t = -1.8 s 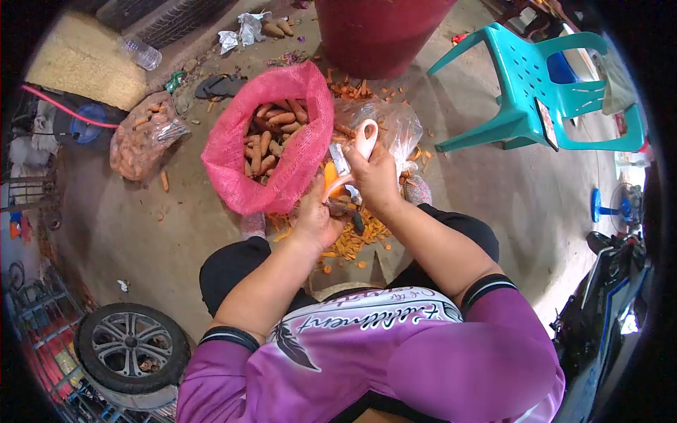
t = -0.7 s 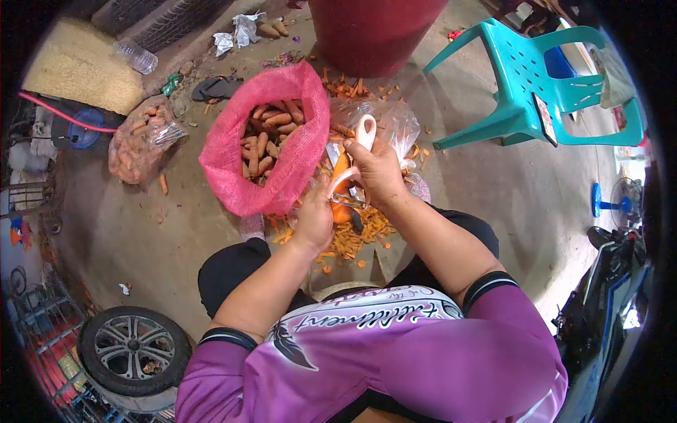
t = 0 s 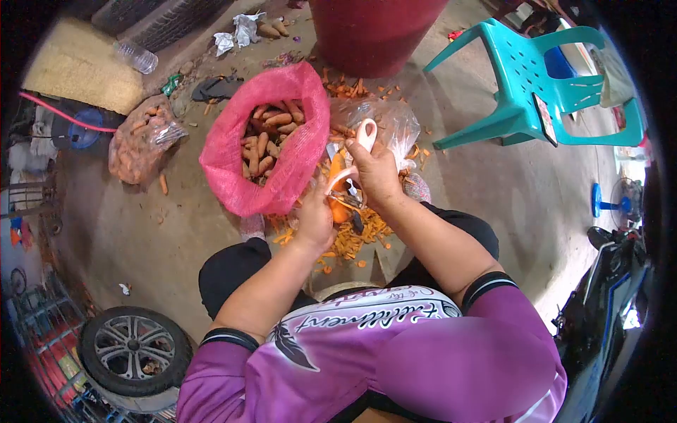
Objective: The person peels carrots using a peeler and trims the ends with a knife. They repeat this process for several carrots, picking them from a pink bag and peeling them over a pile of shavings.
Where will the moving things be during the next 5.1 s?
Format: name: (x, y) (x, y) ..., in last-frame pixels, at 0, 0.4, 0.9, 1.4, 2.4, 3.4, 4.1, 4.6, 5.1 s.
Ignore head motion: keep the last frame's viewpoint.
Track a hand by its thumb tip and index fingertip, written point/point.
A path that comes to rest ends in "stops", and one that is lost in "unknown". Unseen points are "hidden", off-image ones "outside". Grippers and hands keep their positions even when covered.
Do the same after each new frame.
pale pink Y-shaped peeler: (355, 161) (359, 155) (376, 132) (393, 120) (370, 144) (367, 147) (380, 131) (347, 176) (353, 169)
thick tapered carrot: (337, 190) (345, 196) (342, 196) (355, 204) (347, 203) (346, 206) (344, 197) (330, 186) (332, 189)
left hand: (319, 175)/(343, 170) (326, 179)/(344, 172) (323, 178)/(345, 176) (337, 184)/(356, 189) (332, 180)/(348, 183) (338, 187)/(356, 193) (329, 180)/(351, 185) (320, 171)/(342, 172) (322, 172)/(341, 172)
right hand: (351, 143)/(349, 150) (354, 135)/(354, 141) (375, 113)/(378, 118) (396, 101)/(395, 108) (363, 129)/(368, 133) (366, 123)/(368, 127) (382, 113)/(385, 119) (340, 151)/(342, 151) (346, 146)/(346, 154)

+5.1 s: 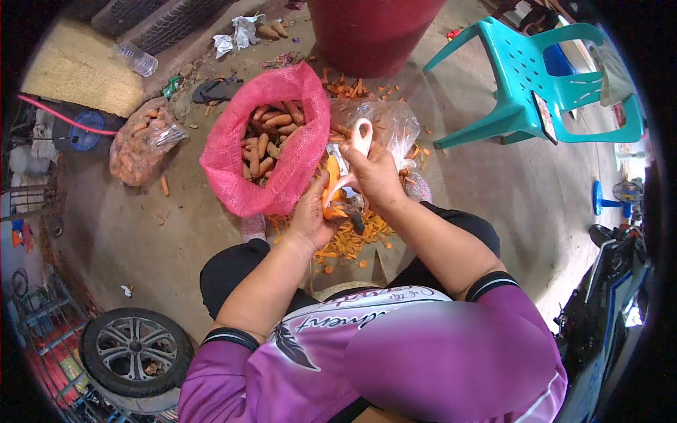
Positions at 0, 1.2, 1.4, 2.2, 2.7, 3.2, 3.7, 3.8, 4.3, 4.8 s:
pale pink Y-shaped peeler: (351, 169) (378, 131) (380, 131) (350, 158) stops
large knife with black handle: (343, 171) (343, 171) (343, 171) (332, 158) (332, 175) (322, 180) (326, 171) (325, 171) (323, 160) (334, 130)
thick tapered carrot: (332, 189) (344, 204) (346, 206) (284, 193) (305, 200) (326, 214) (326, 215) (328, 216) (319, 221) (319, 185)
left hand: (322, 172)/(340, 172) (333, 183)/(354, 192) (334, 184)/(355, 189) (280, 184)/(291, 180) (306, 190)/(315, 184) (336, 221)/(342, 214) (336, 218)/(342, 216) (337, 219)/(341, 217) (331, 199)/(341, 205) (309, 170)/(330, 171)
right hand: (344, 146)/(345, 154) (381, 110)/(381, 115) (380, 114)/(381, 121) (346, 195)/(356, 182) (347, 201)/(345, 194) (340, 223)/(351, 207) (343, 222)/(349, 201) (344, 223)/(348, 193) (336, 197)/(347, 188) (342, 173)/(354, 161)

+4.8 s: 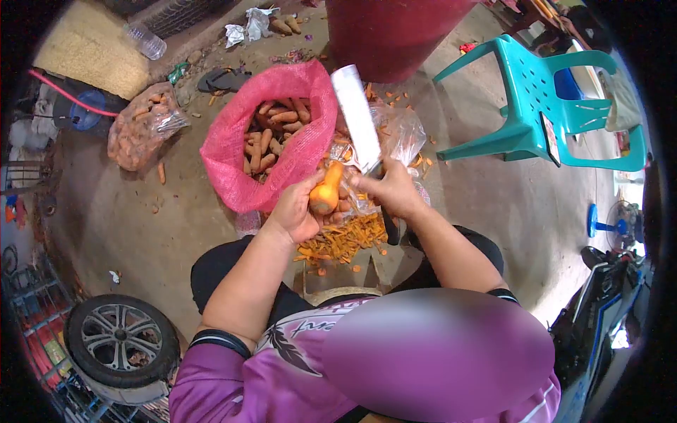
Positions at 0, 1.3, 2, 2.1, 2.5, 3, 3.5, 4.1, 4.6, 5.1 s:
large knife with black handle: (363, 137) (354, 164) (334, 170) (334, 176) (331, 172) (347, 158) (336, 187) (361, 148) (354, 147) (341, 150)
thick tapered carrot: (327, 189) (337, 187) (340, 204) (341, 207) (337, 193) (344, 198) (336, 218) (335, 197) (337, 188) (328, 194)
left hand: (319, 173)/(339, 176) (353, 198)/(340, 171) (355, 230)/(348, 215) (355, 235)/(347, 224) (353, 208)/(346, 196) (356, 218)/(351, 195) (348, 237)/(346, 204) (347, 219)/(345, 195) (349, 206)/(345, 174) (315, 166)/(335, 175)
right hand: (353, 179)/(364, 167) (351, 185)/(353, 195) (346, 220)/(354, 192) (345, 221)/(355, 195) (342, 199)/(353, 194) (359, 220)/(370, 179) (356, 238)/(368, 198) (362, 168)/(364, 184) (352, 192)/(364, 178) (348, 191)/(358, 176)

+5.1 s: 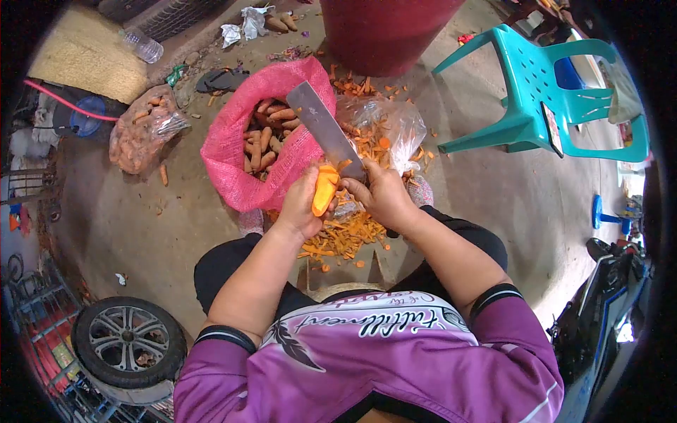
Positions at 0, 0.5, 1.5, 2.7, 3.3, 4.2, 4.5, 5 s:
large knife with black handle: (336, 146) (332, 159) (320, 172) (329, 158) (359, 133) (366, 134) (370, 133) (347, 156)
thick tapered carrot: (325, 190) (327, 192) (323, 187) (327, 197) (318, 185) (340, 180) (338, 179) (332, 187)
left hand: (311, 163)/(332, 171) (312, 164)/(330, 169) (300, 158)/(319, 163) (317, 162)/(332, 163) (308, 163)/(331, 173) (321, 163)/(329, 170) (316, 161)/(320, 171) (318, 164)/(317, 176)
right hand: (345, 186)/(355, 171) (344, 189)/(360, 177) (348, 196)/(354, 190) (343, 191)/(354, 176) (353, 168)/(358, 174) (358, 189)/(374, 163) (355, 188)/(372, 165) (353, 202)/(369, 183)

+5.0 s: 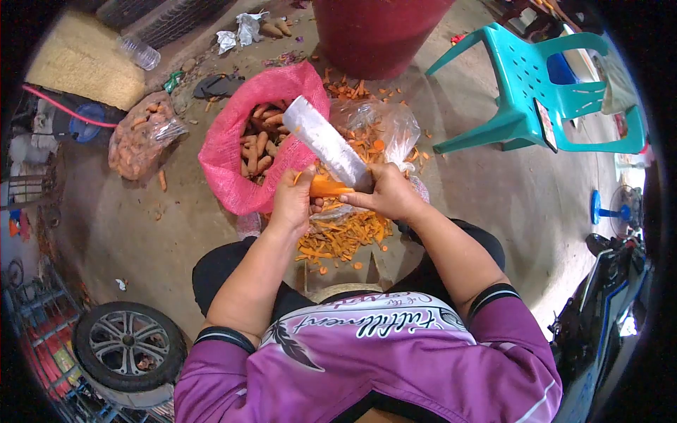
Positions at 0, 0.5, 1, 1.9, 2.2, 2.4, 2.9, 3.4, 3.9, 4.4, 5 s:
pale pink Y-shaped peeler: (353, 158) (353, 158) (353, 158) (353, 158) (353, 158) (353, 158) (367, 133) (361, 171) (386, 142) (388, 145) (353, 162)
large knife with black handle: (341, 158) (355, 156) (378, 156) (349, 182) stops
thick tapered carrot: (325, 187) (307, 151) hidden hidden hidden hidden hidden hidden hidden hidden hidden
slender carrot: (343, 131) (343, 131) (343, 131) (345, 131) (344, 125) (336, 121) (331, 114) (303, 195) (321, 170) (325, 173) (335, 182)
left hand: (310, 165)/(310, 177) (293, 133)/(302, 136) outside (311, 136)/(305, 144) (322, 121)/(323, 111) (329, 126)/(331, 113) (327, 116)/(327, 102) (297, 188)/(307, 158) (327, 185)/(339, 155) (317, 153)/(342, 157) (326, 161)/(346, 164)
right hand: (345, 200)/(360, 182) (358, 191)/(369, 180) (374, 173)/(386, 176) (345, 134)/(348, 130) (347, 122)/(352, 127) (349, 122)/(351, 127) (373, 141)/(377, 138) (374, 177)/(370, 157) (405, 113)/(395, 119) (402, 106)/(380, 117) (349, 138)/(354, 141)

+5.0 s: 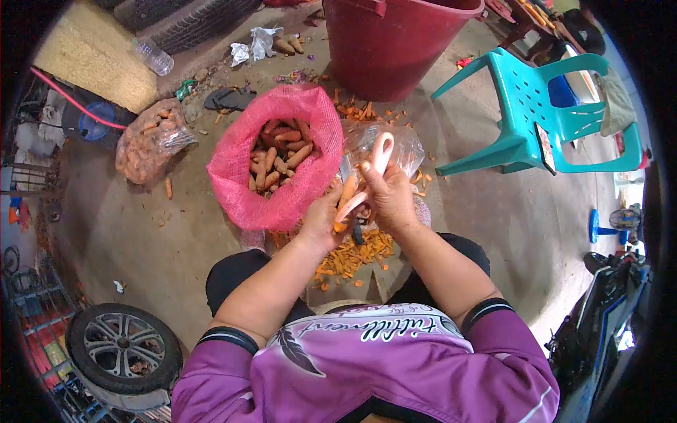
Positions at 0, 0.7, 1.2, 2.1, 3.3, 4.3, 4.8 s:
pale pink Y-shaped peeler: (366, 185) (358, 193) (393, 153) (358, 203) (379, 174) (375, 181) (395, 161)
slender carrot: (345, 202) (339, 203) (344, 210) (341, 208) (346, 217) (342, 218) (354, 223)
left hand: (338, 182)/(357, 185) (334, 183)/(352, 191) (340, 191)/(355, 196) (335, 189)/(354, 200) (341, 192)/(359, 202) (343, 196)/(357, 200) (349, 201)/(364, 205)
right hand: (363, 163)/(367, 165) (355, 168)/(359, 174) (396, 137)/(395, 146) (351, 181)/(355, 185) (377, 155)/(381, 164) (373, 162)/(376, 168) (394, 144)/(396, 150)

